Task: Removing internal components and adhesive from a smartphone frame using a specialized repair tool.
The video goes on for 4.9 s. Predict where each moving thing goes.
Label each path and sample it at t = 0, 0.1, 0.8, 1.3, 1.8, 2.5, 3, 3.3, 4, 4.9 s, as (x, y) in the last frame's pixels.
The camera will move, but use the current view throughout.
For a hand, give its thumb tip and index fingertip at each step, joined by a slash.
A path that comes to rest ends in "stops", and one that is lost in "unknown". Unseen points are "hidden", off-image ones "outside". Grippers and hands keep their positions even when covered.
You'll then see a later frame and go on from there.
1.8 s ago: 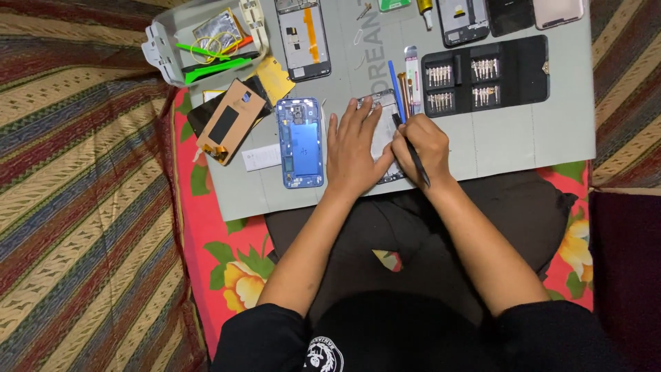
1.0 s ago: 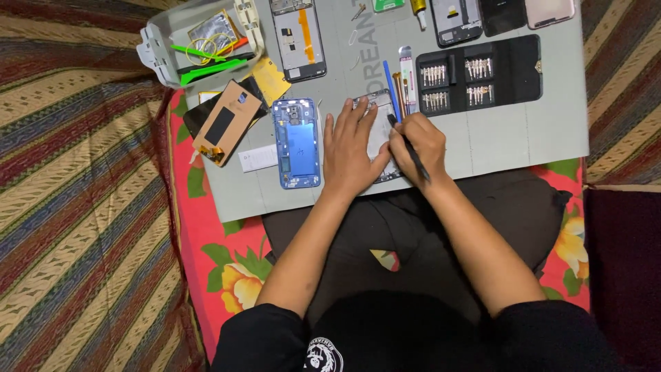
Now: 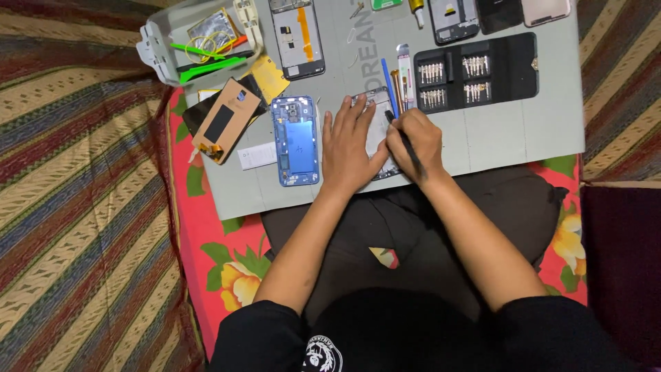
black pry tool: (406, 145) (421, 143) (438, 139) (441, 135) (438, 131) (438, 165) (436, 184) (416, 198) (414, 199) (411, 199)
left hand: (384, 142)/(372, 105) (386, 141)/(373, 106) (379, 144)/(367, 111) (377, 148)/(369, 113) (376, 144)/(367, 113) (378, 139)/(370, 121) (394, 147)/(379, 136) (391, 145)/(377, 136) (390, 145)/(376, 137) (390, 144)/(371, 150)
right hand: (392, 122)/(393, 131) (399, 123)/(402, 129) (417, 123)/(411, 129) (422, 121)/(415, 125) (408, 116)/(405, 112) (414, 150)/(417, 149) (416, 165)/(416, 168) (406, 173)/(405, 178) stops

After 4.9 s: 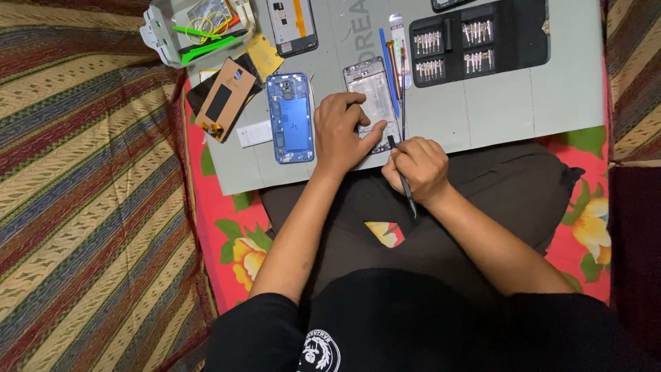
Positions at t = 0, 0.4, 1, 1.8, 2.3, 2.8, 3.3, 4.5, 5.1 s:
black pry tool: (403, 177) (403, 178) (401, 176) (402, 177) (442, 150) (439, 150) (435, 148) (413, 164) (408, 168)
left hand: (384, 121)/(365, 127) (384, 121)/(364, 127) (385, 121)/(364, 128) (384, 121)/(364, 128) (396, 138)/(377, 111) (392, 133)/(377, 117) (370, 121)/(377, 102) (372, 117)/(375, 88) (372, 115)/(374, 87)
right hand: (396, 149)/(394, 157) (396, 151)/(395, 158) (394, 148)/(393, 156) (394, 149)/(393, 157) (429, 124)/(428, 125) (426, 124)/(424, 124) (419, 126)/(422, 123) (398, 148)/(400, 146) (396, 146)/(398, 148)

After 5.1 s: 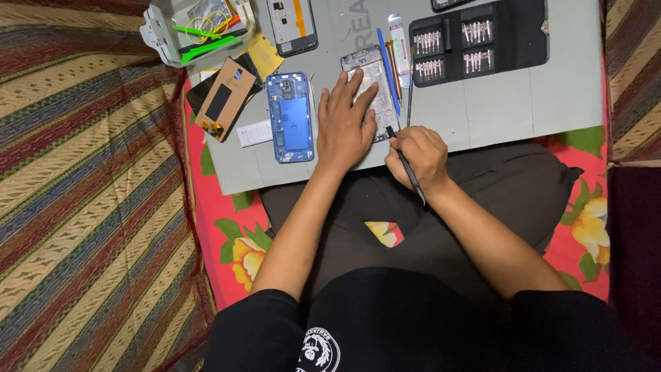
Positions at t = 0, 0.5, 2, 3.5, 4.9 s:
black pry tool: (407, 165) (427, 123) (430, 110) (458, 117) (452, 110)
thin dark-handled brush: (410, 99) (410, 99) (401, 97) (448, 113) (437, 98)
left hand: (371, 114)/(373, 86) (361, 101)/(351, 78) (354, 108)/(359, 87) (365, 110)/(361, 89) (365, 109)/(362, 87)
right hand: (395, 144)/(397, 146) (417, 98)/(411, 100) (400, 86)/(407, 91) (425, 117)/(426, 117) (414, 98)/(413, 97)

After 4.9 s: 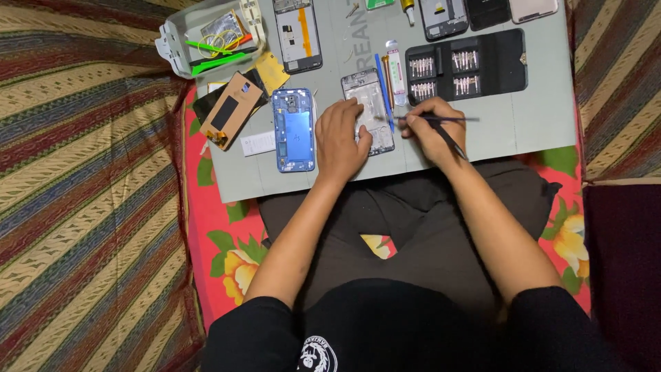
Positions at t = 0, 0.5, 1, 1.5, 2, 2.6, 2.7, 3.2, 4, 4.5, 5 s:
black pry tool: (441, 130) (431, 118) (430, 123) (432, 123) (405, 120) (402, 135) (406, 134) (412, 130) (380, 145) (378, 151) (381, 152)
thin dark-handled brush: (428, 118) (423, 108) (420, 110) (422, 122) (392, 123) hidden hidden hidden (393, 100) stops
right hand: (407, 118)/(407, 118) (406, 105)/(404, 105) (405, 107)/(404, 107) (403, 116)/(403, 120) (403, 99)/(391, 102) (391, 120)/(383, 115) (390, 117)/(385, 112) (398, 116)/(392, 102) (371, 131)/(370, 125) (369, 137)/(369, 132) (371, 138)/(372, 131)

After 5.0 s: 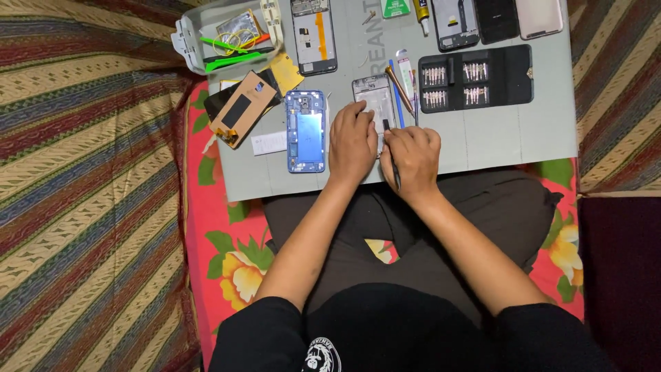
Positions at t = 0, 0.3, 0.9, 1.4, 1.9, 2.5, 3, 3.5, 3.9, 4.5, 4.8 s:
black pry tool: (393, 155) (391, 149) (390, 145) (390, 141) (391, 140) (394, 132) stops
right hand: (384, 140)/(384, 134) (383, 135)/(383, 128) (381, 132)/(381, 124) (381, 129)/(381, 122) (382, 127)/(382, 120) (384, 119)/(384, 114) stops

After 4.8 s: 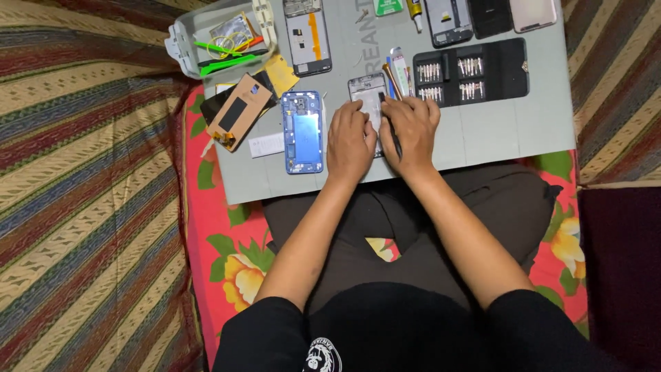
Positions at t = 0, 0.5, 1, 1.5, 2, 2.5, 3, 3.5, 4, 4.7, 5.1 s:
black pry tool: (391, 128) (393, 130) (392, 128) (393, 129) (394, 129) (393, 132) (392, 133) (390, 131) (391, 132) (418, 125) (404, 130)
left hand: (368, 121)/(366, 120) (368, 122)/(367, 120) (368, 123)/(367, 120) (368, 123)/(367, 121) (367, 122)/(365, 120) (366, 123)/(364, 121) (366, 123)/(365, 123) (366, 123)/(364, 124) (364, 122)/(362, 124) (370, 120)/(368, 122) (384, 130)/(369, 117)
right hand: (381, 116)/(380, 108) (384, 116)/(383, 110) (382, 114)/(381, 106) (384, 116)/(382, 109) (384, 118)/(382, 110) (384, 119)/(382, 111) (382, 120)/(382, 112) (379, 116)/(380, 107) (380, 117)/(380, 109) (413, 117)/(411, 104) (417, 126)/(421, 119)

